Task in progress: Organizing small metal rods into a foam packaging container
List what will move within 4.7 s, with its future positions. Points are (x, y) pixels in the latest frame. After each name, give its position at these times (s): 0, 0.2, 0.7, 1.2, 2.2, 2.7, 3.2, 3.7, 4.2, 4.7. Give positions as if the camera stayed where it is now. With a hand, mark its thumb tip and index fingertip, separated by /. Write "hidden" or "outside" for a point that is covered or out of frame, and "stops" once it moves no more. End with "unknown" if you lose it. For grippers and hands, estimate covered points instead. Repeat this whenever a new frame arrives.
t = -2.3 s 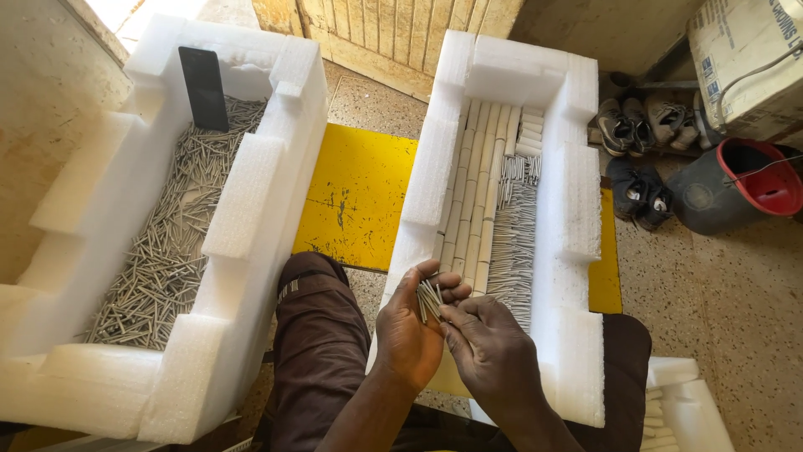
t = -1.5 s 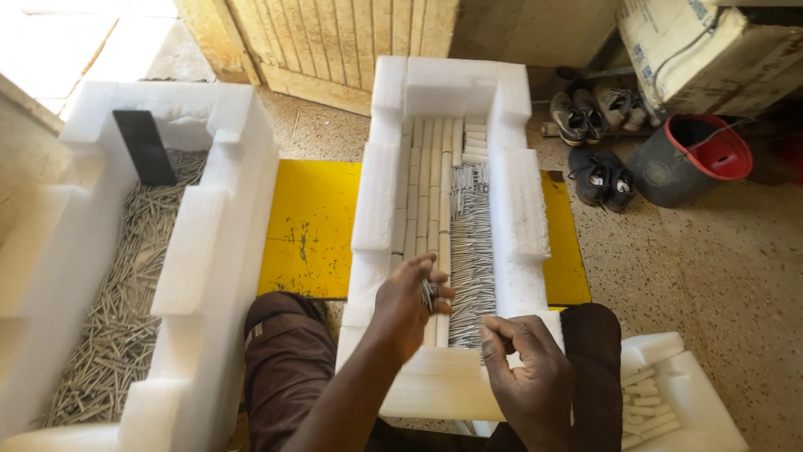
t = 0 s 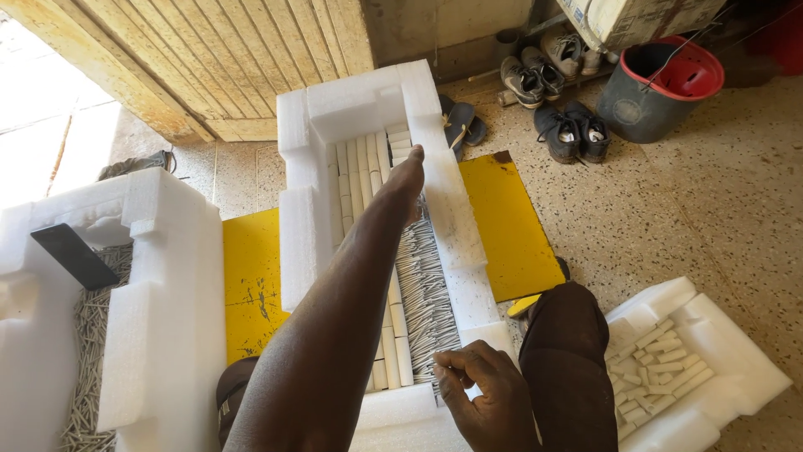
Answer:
handful of small metal rods: (420, 207) (420, 207) (415, 200) (416, 195) (409, 188) stops
left hand: (414, 145)/(418, 168) (414, 139)/(426, 166) (388, 191)/(410, 177) (393, 201)/(418, 185) (421, 222)/(412, 228) (411, 224)/(410, 227) (421, 213)/(413, 216) (409, 204)/(410, 200) (421, 208)/(417, 202) (432, 224)/(423, 203)

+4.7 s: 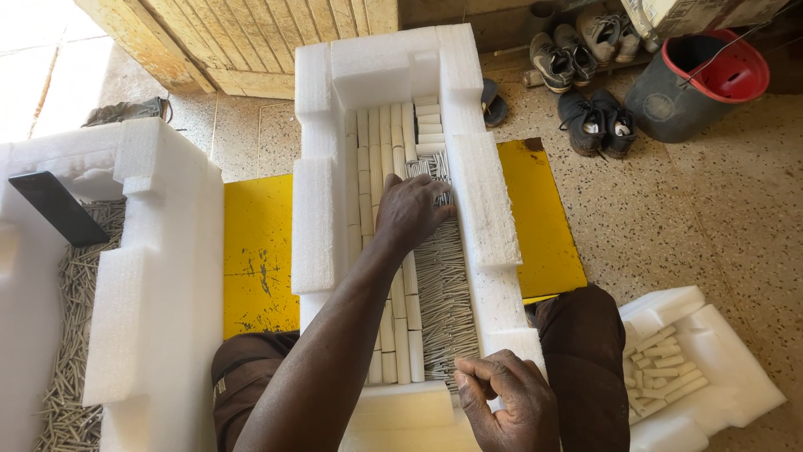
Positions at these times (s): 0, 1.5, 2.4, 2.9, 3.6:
white foam container with neatly arranged rods and tubes: (404, 223) (408, 263) (409, 260) (409, 258) (418, 255)
left hand: (457, 211)/(448, 187) (314, 421)/(302, 379) (407, 323)/(404, 321) (427, 322)/(427, 327) (444, 335)/(444, 335)
right hand: (459, 382)/(463, 372) (558, 429)/(567, 355) outside/(547, 380) outside/(552, 378) outside/(557, 378)

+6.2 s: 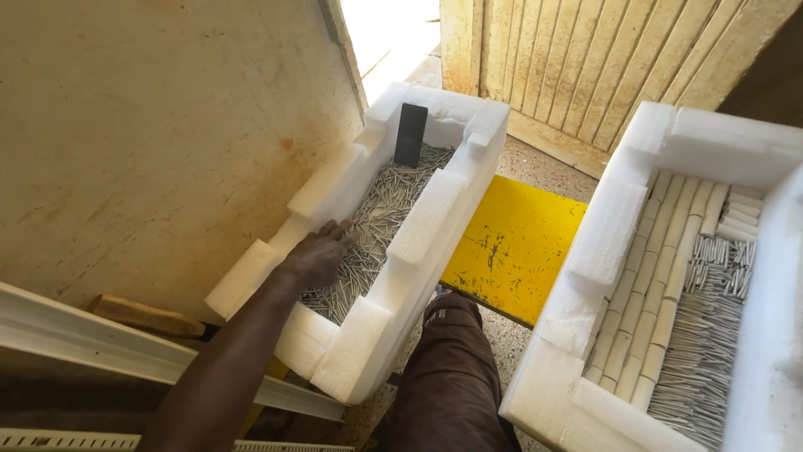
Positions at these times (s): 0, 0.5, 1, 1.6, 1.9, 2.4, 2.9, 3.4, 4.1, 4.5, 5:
white foam container with neatly arranged rods and tubes: hidden hidden (679, 296) (672, 293) (682, 283) (679, 290) (685, 295) (669, 273) stops
handful of small metal rods: hidden hidden (361, 229) (340, 239) (319, 232) (302, 239) (318, 239) (466, 379) (475, 434) (472, 449) (526, 441)
left hand: (326, 265)/(357, 232) (352, 261)/(364, 253) (356, 241)/(363, 226) (341, 231)/(343, 215) (324, 204)/(325, 217) (307, 213)/(310, 213) (319, 211)/(324, 215) (447, 325)/(467, 338) (462, 386)/(477, 401) (467, 399)/(483, 414) (525, 387)/(561, 404)

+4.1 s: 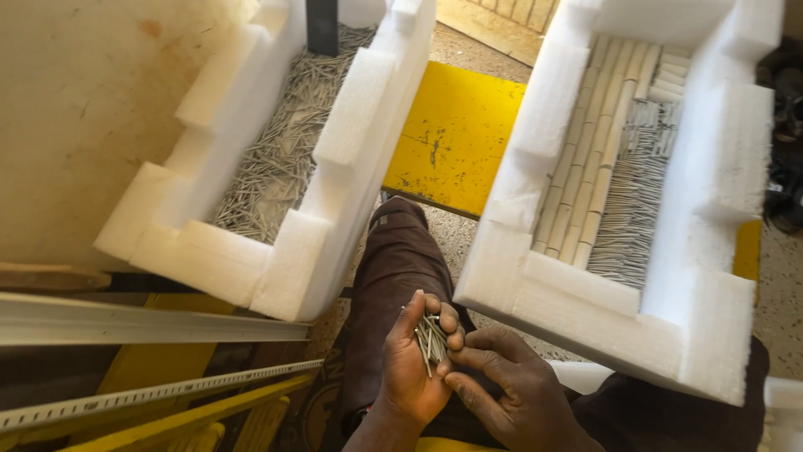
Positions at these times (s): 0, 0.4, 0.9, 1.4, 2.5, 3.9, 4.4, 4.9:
handful of small metal rods: (430, 339) (429, 353) (479, 337) (491, 355) (510, 360) (538, 290) (535, 252) (541, 270)
small pinch of metal rods: hidden hidden (499, 311) (524, 329) (532, 342) (647, 123) hidden hidden
left hand: (414, 296)/(430, 308) (421, 308)/(438, 319) (476, 287)/(511, 297) (497, 306)/(529, 329) (523, 325)/(539, 377) (544, 255)/(566, 295) (509, 197)/(582, 238) (510, 199)/(576, 268)
right hand: (451, 389)/(451, 362) (476, 366)/(475, 347) (508, 323)/(507, 305) (552, 326)/(537, 312) (535, 339)/(530, 344) (680, 110)/(668, 115) (610, 118)/(610, 128) (554, 238)/(542, 234)

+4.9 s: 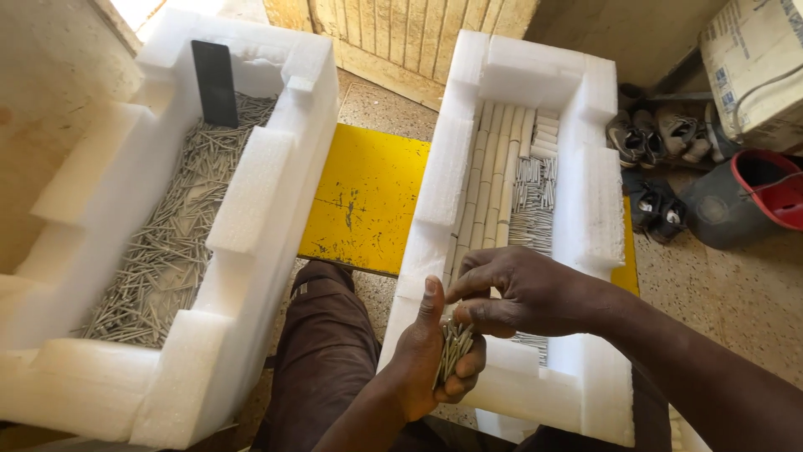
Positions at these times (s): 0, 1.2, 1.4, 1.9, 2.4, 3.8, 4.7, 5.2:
handful of small metal rods: (454, 348) (450, 347) (450, 348) (453, 357) (451, 355) (449, 356) (440, 338) (446, 346)
small pinch of metal rods: hidden (534, 203) (555, 181) (543, 185) (542, 185) (537, 181) hidden hidden
left hand: (419, 278)/(485, 342) (449, 294)/(466, 334) (452, 298)/(466, 335) (461, 306)/(471, 340) (459, 306)/(469, 340) (458, 306)/(466, 338) (428, 286)/(449, 317) (411, 279)/(471, 309)
right hand: (461, 318)/(452, 310) (546, 190)/(545, 193) (556, 172)/(554, 174) (552, 180)/(555, 177) (544, 182)/(549, 182) (539, 184)/(550, 181) (472, 323)/(469, 328) (492, 328)/(501, 332)

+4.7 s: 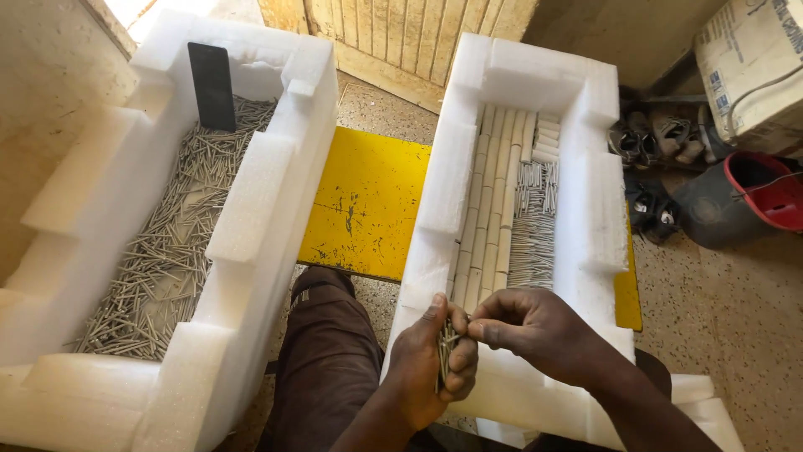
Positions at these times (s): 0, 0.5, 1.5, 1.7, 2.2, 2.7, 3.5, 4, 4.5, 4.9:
handful of small metal rods: (445, 348) (451, 355) (455, 368) (456, 364) (466, 362) (465, 364) (462, 367) hidden hidden hidden
small pinch of metal rods: hidden (478, 347) (462, 361) (466, 348) (487, 317) (485, 326) (487, 327) (554, 218) (540, 202) (540, 203)
left hand: (431, 295)/(454, 326) (415, 288)/(475, 318) (436, 285)/(482, 343) (444, 288)/(486, 342) (473, 313)/(495, 336) (490, 329)/(498, 345) (474, 319)/(499, 342) (465, 316)/(491, 336) (470, 320)/(493, 335) (473, 320)/(493, 335)
right hand: (477, 331)/(473, 336) (499, 338)/(508, 342) (474, 368)/(466, 364) (479, 350)/(471, 349) (497, 308)/(490, 307) (508, 323)/(489, 309) (500, 317)/(484, 313) (560, 200)/(562, 208) (545, 197)/(554, 195) (547, 197)/(553, 193)

